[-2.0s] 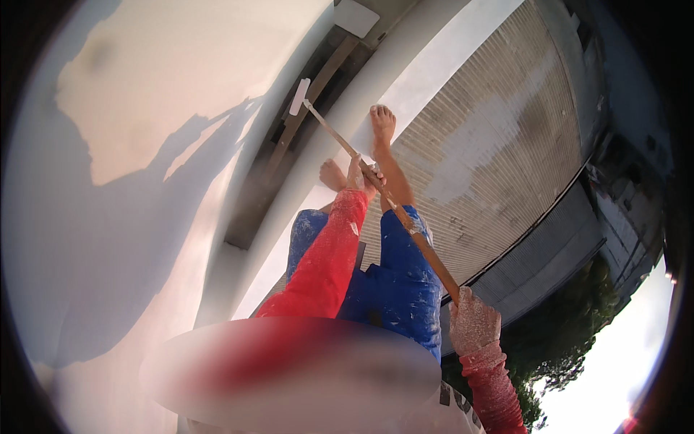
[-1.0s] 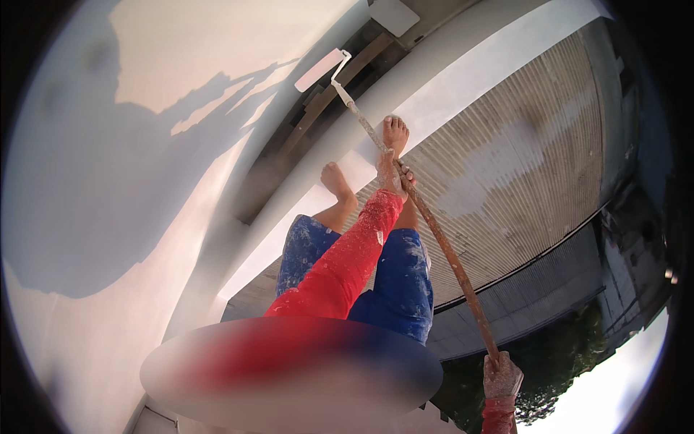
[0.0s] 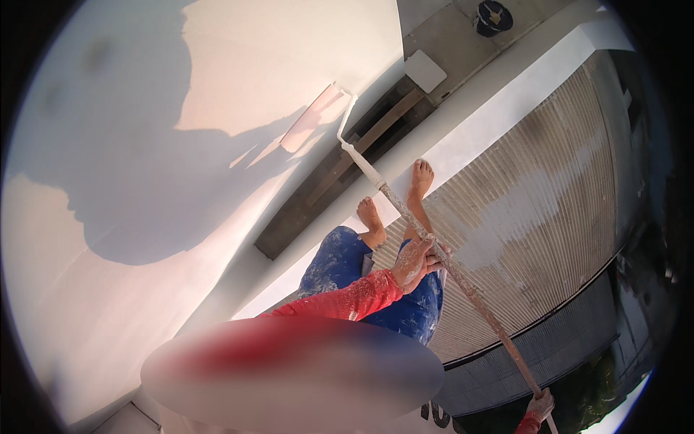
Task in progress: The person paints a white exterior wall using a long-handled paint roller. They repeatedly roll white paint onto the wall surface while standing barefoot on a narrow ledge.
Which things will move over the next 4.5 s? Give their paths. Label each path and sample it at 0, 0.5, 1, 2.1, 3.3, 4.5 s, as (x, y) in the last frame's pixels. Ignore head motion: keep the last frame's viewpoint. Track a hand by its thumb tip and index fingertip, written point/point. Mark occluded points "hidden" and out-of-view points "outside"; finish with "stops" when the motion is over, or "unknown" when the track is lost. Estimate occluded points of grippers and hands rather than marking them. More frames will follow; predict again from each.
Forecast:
long-handled paint roller: (408, 216) (407, 230) (390, 202) hidden (456, 196) (424, 206)
left hand: (431, 237)/(438, 240) (463, 330)/(468, 322) (453, 363)/(462, 350) unknown
right hand: (540, 394)/(544, 396) (533, 392)/(539, 393) (500, 337)/(507, 337) (497, 228)/(505, 220) (538, 362)/(541, 361) (505, 359)/(516, 357)

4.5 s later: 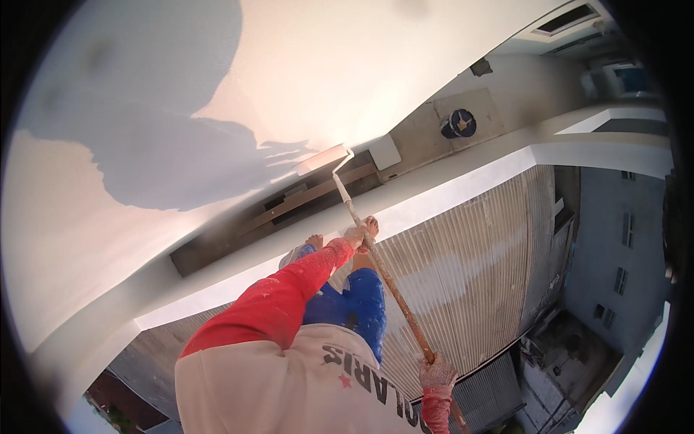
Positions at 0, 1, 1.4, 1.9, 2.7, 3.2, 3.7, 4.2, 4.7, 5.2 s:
long-handled paint roller: (372, 250) (390, 204) outside hidden (401, 257) (377, 255) (372, 262) (354, 245) (367, 261) (359, 259)
left hand: (365, 224)/(368, 232) (403, 355)/(405, 344) outside unknown
right hand: (424, 361)/(432, 361) (407, 353)/(414, 352) (377, 283)/(386, 279) (424, 264)/(427, 262) (425, 390)/(428, 393) (422, 408)/(425, 409) (422, 394)/(429, 395) (412, 340)/(422, 341) (399, 301)/(409, 302) (385, 298)/(395, 298)

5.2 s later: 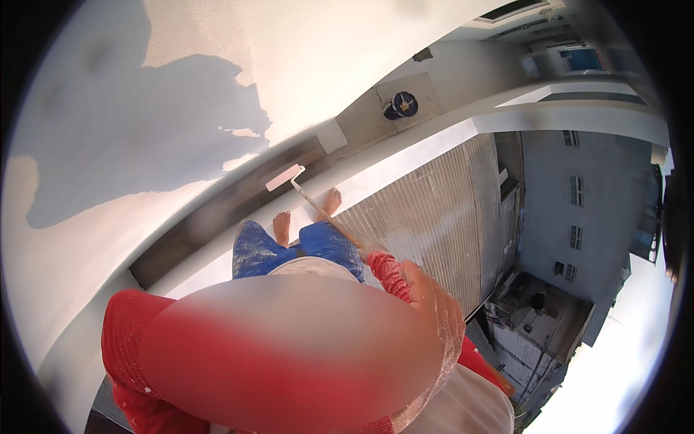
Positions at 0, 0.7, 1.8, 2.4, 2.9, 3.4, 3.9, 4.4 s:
long-handled paint roller: (330, 219) (331, 221) (317, 245) (284, 233) (251, 2) (565, 38) (442, 127) (344, 206)
left hand: (458, 408)/(489, 386) (335, 215)/(333, 204) (313, 214)/(325, 228) (341, 291)/(350, 284) (401, 332)/(403, 280) unknown
right hand: (358, 250)/(367, 251) (366, 270)/(373, 270) (423, 373)/(427, 373) (386, 345)/(388, 345) (339, 250)/(340, 246) (356, 224)/(361, 229) (385, 256)/(391, 258) (407, 341)/(411, 339)

